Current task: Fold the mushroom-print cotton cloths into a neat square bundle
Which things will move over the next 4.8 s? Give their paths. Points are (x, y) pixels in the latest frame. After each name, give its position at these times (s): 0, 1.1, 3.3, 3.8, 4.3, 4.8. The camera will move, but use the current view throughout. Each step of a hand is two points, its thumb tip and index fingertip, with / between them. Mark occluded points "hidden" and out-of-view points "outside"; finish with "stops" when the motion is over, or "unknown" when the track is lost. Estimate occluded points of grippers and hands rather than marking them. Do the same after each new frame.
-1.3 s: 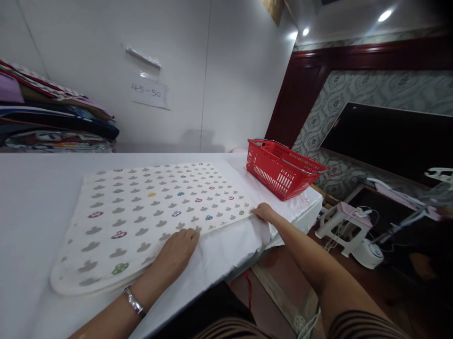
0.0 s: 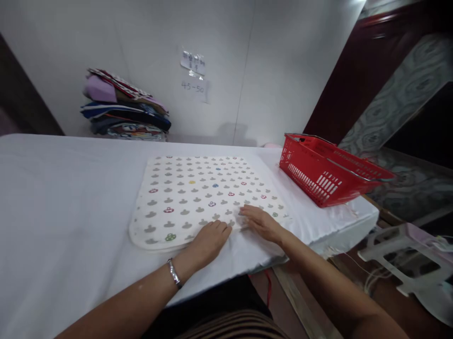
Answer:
right hand: (249, 220)/(241, 212) (219, 202)/(219, 191) (180, 165)/(187, 159) (155, 170)/(163, 164) (172, 180)/(176, 172) (269, 190)/(272, 186)

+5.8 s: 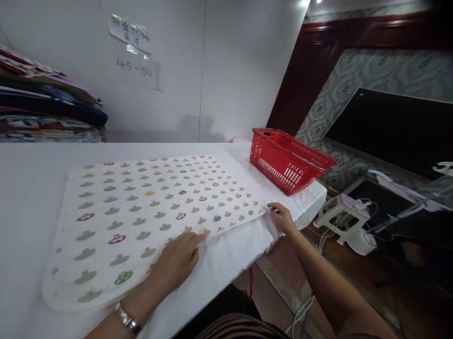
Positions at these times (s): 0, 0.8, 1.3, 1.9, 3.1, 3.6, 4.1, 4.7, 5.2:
white mushroom-print cotton cloth: (164, 205) (165, 206) (164, 206) (168, 206) (181, 207) stops
left hand: (193, 249)/(205, 239) (193, 250)/(206, 242) (193, 251)/(206, 244) (191, 259)/(204, 253) outside (48, 331)/(59, 331) (54, 318)/outside (56, 322)/(66, 331) (51, 326)/(64, 332)
right hand: (271, 211)/(267, 207) (261, 211)/(265, 214) (262, 209)/(264, 210) (264, 212)/(268, 213) (133, 294)/(125, 292) (87, 314)/(93, 310) (95, 291)/(100, 298) (92, 302)/(86, 308) (88, 316)/(84, 319)

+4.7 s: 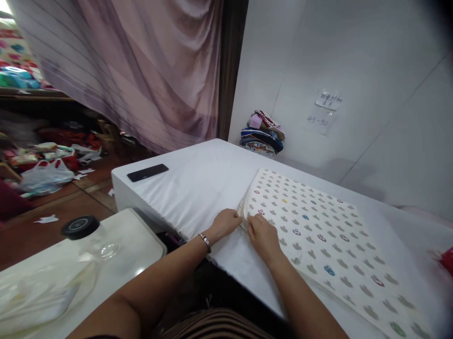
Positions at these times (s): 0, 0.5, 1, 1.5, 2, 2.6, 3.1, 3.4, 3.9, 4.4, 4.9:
left hand: (239, 219)/(237, 226) (239, 219)/(238, 225) (238, 219)/(238, 225) (240, 206)/(241, 214) (249, 202)/(245, 208) (241, 203)/(242, 207) (245, 198)/(244, 203) (244, 200)/(244, 201) (246, 198)/(247, 195) (249, 193)/(249, 189) (253, 186)/(253, 183)
right hand: (250, 224)/(246, 224) (245, 228)/(242, 228) (247, 226)/(245, 230) (246, 227)/(242, 231) (249, 225)/(244, 221) (248, 226)/(243, 220) (256, 218)/(251, 225) (283, 215)/(286, 207) (262, 198)/(267, 191) (267, 198)/(272, 194) (273, 190)/(279, 186)

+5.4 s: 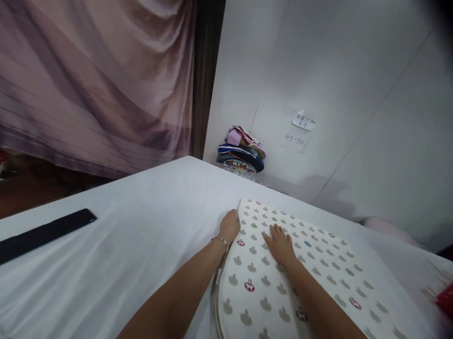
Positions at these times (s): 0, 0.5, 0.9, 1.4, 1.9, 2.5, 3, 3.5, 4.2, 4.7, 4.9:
white mushroom-print cotton cloth: (299, 277) (296, 273) (297, 270) (294, 265) (293, 266) (293, 266) (295, 269) (301, 285) (319, 322) (315, 313) (312, 313)
left hand: (236, 220)/(237, 214) (240, 211)/(241, 208) (243, 205)/(242, 203) (242, 202)/(242, 201) (242, 199)/(241, 202) (239, 199)/(239, 201) (243, 200)/(239, 199) (235, 230)/(232, 230) (220, 300)/(217, 311) (223, 308)/(220, 326) (217, 316)/(216, 330)
right hand: (265, 235)/(271, 226) (255, 222)/(260, 214) (253, 212)/(256, 205) (255, 210)/(259, 205) (248, 209)/(250, 203) (243, 210)/(242, 202) (242, 213)/(241, 204) (252, 292)/(244, 270) outside/(231, 337) (230, 329)/(224, 337) (233, 326)/(227, 330)

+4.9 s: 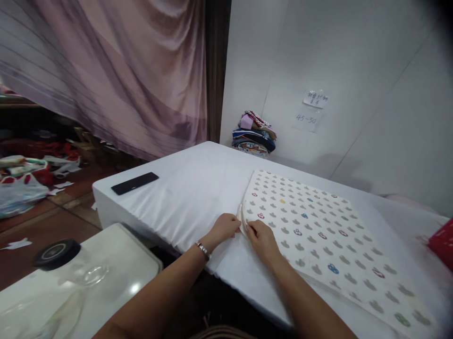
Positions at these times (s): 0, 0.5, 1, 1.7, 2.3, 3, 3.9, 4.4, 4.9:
left hand: (239, 225)/(238, 230) (238, 225)/(238, 229) (243, 212)/(241, 221) (238, 215)/(239, 216) (246, 217)/(240, 213) (240, 226)/(234, 230) (245, 229)/(242, 223) (244, 227)/(241, 229) (246, 223)/(241, 229)
right hand: (249, 226)/(245, 230) (241, 234)/(241, 232) (245, 233)/(242, 228) (249, 237)/(245, 230) (255, 240)/(251, 238) (249, 232)/(248, 233) (252, 230)/(249, 227) (249, 233)/(245, 233) (245, 238)/(241, 234)

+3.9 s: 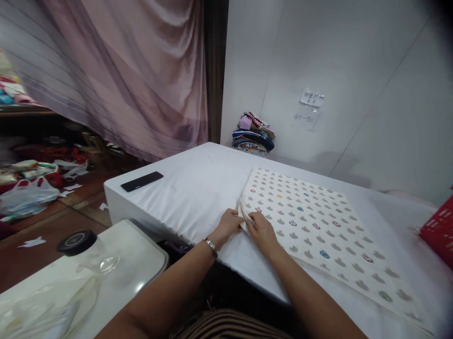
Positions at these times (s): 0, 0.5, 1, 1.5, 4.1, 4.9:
white mushroom-print cotton cloth: (294, 215) (294, 214) (293, 212) (292, 207) stops
left hand: (244, 221)/(240, 215) (242, 218)/(240, 220) (244, 214)/(239, 220) (241, 217)/(235, 208) (245, 234)/(251, 231) (303, 252)/(298, 258)
right hand: (250, 221)/(247, 218) (246, 224)/(243, 224) (243, 228)/(240, 226) (261, 245)/(257, 239) (413, 301)/(425, 297) (368, 287)/(358, 280)

